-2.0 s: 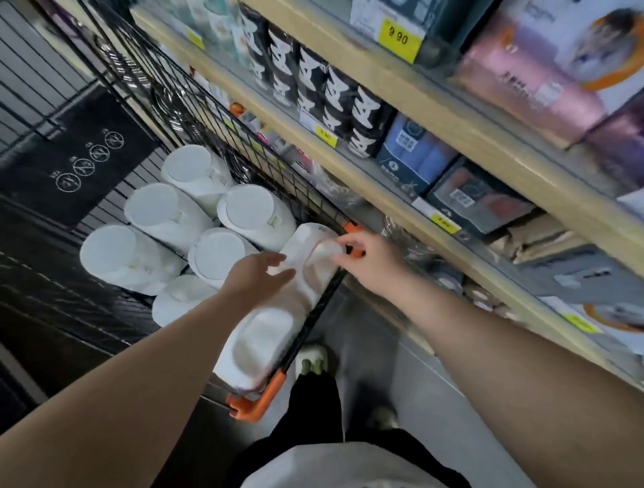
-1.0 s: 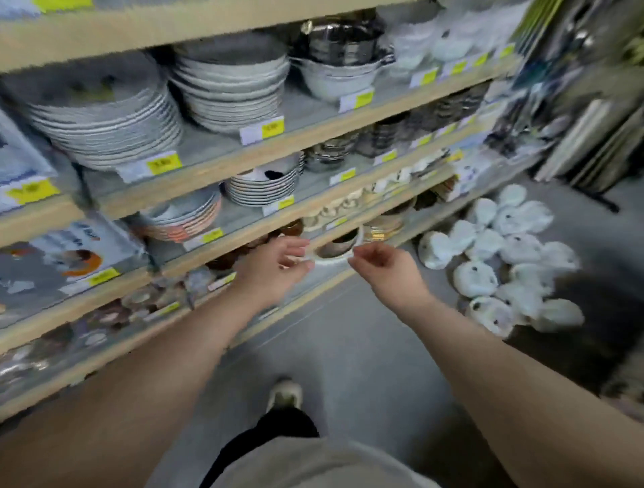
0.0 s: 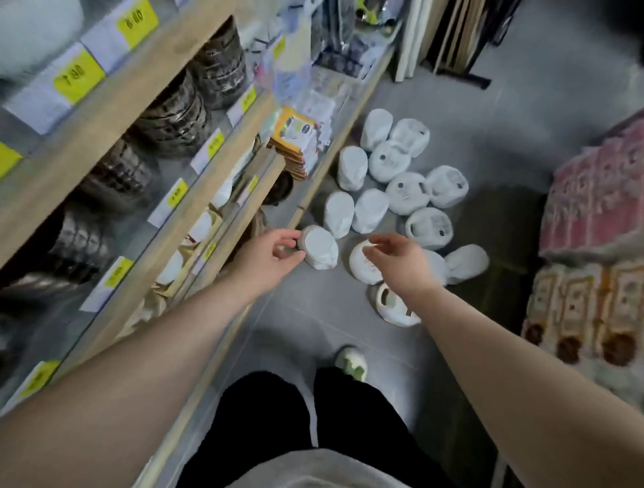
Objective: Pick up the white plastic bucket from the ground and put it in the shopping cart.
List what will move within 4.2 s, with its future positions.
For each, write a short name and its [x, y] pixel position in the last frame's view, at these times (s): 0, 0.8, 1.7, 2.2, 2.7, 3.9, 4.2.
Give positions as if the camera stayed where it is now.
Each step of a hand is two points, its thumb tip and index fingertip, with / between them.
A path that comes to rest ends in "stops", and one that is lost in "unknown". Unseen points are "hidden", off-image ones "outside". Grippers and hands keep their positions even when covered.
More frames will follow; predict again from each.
white plastic detergent jug: [319, 248] [318, 248] [331, 199] [338, 141] [304, 168] hidden hidden
left hand: [303, 252]/[302, 233] [317, 258]/[310, 229] [336, 212]/[316, 166] [351, 161]/[333, 95] [361, 179]/[254, 134] unknown
right hand: [367, 245]/[368, 237] [322, 246]/[331, 237] [336, 193]/[352, 178] [346, 131]/[359, 107] [322, 157]/[301, 114] unknown

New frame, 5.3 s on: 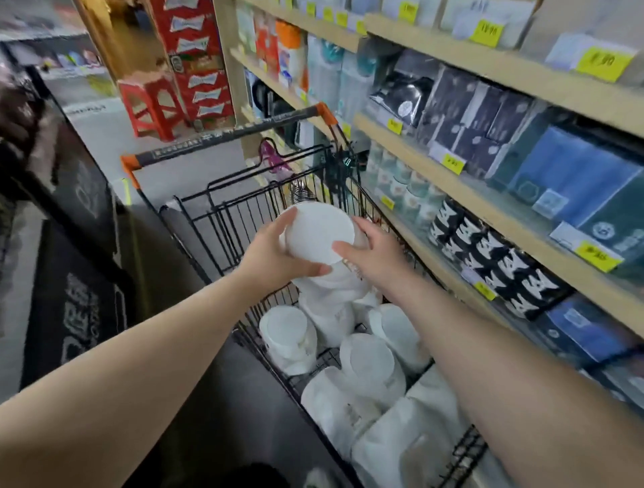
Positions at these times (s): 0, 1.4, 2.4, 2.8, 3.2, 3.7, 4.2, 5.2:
white plastic detergent jug: [323, 244] [351, 238] stops
left hand: [331, 266]/[295, 206] [391, 251]/[396, 230] unknown
right hand: [328, 242]/[350, 215] [413, 251]/[424, 252] unknown

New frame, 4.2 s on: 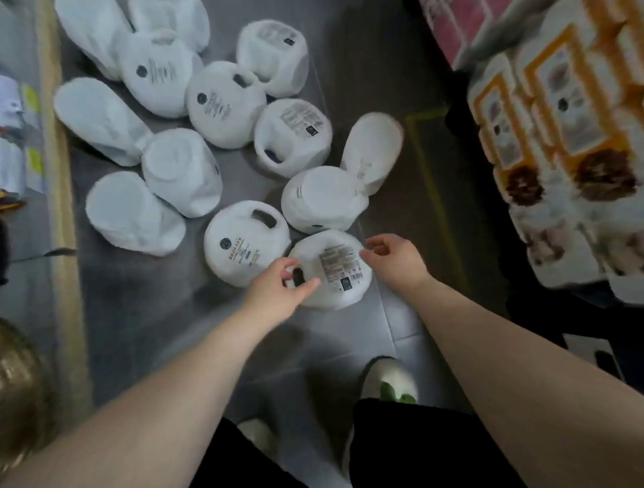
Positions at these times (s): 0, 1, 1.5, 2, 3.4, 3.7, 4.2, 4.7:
white plastic detergent jug: [330, 269] [343, 268] hidden hidden hidden hidden hidden hidden
left hand: [322, 281]/[301, 260] [346, 295]/[290, 217] unknown
right hand: [359, 252]/[365, 243] [349, 257]/[372, 209] unknown

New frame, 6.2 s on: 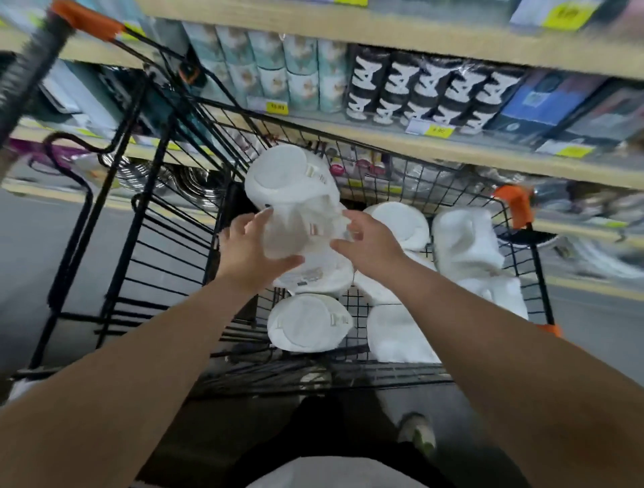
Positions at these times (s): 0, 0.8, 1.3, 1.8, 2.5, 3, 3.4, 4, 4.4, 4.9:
left hand: [299, 256]/[269, 208] outside outside outside outside outside outside outside outside outside
right hand: [329, 239]/[341, 208] outside outside outside outside outside outside outside outside outside

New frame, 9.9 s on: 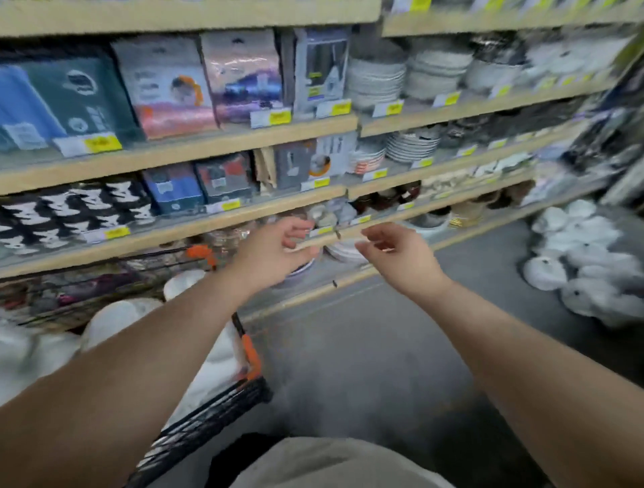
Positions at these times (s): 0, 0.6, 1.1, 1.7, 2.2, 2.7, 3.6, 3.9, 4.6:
white plastic detergent jug: [544, 273] [544, 273] [544, 273] [544, 273] [544, 273] [548, 275] [611, 229] outside [641, 123]
left hand: [319, 250]/[315, 227] [536, 187]/[538, 175] [622, 186]/[624, 179] outside [608, 212]/[604, 209] [558, 264]/[540, 256] [631, 215]/[606, 205] outside outside/[635, 94]
right hand: [356, 242]/[359, 234] [577, 196]/[577, 195] outside outside [643, 215]/[642, 220] [561, 260]/[561, 262] [628, 212]/[630, 213] outside outside

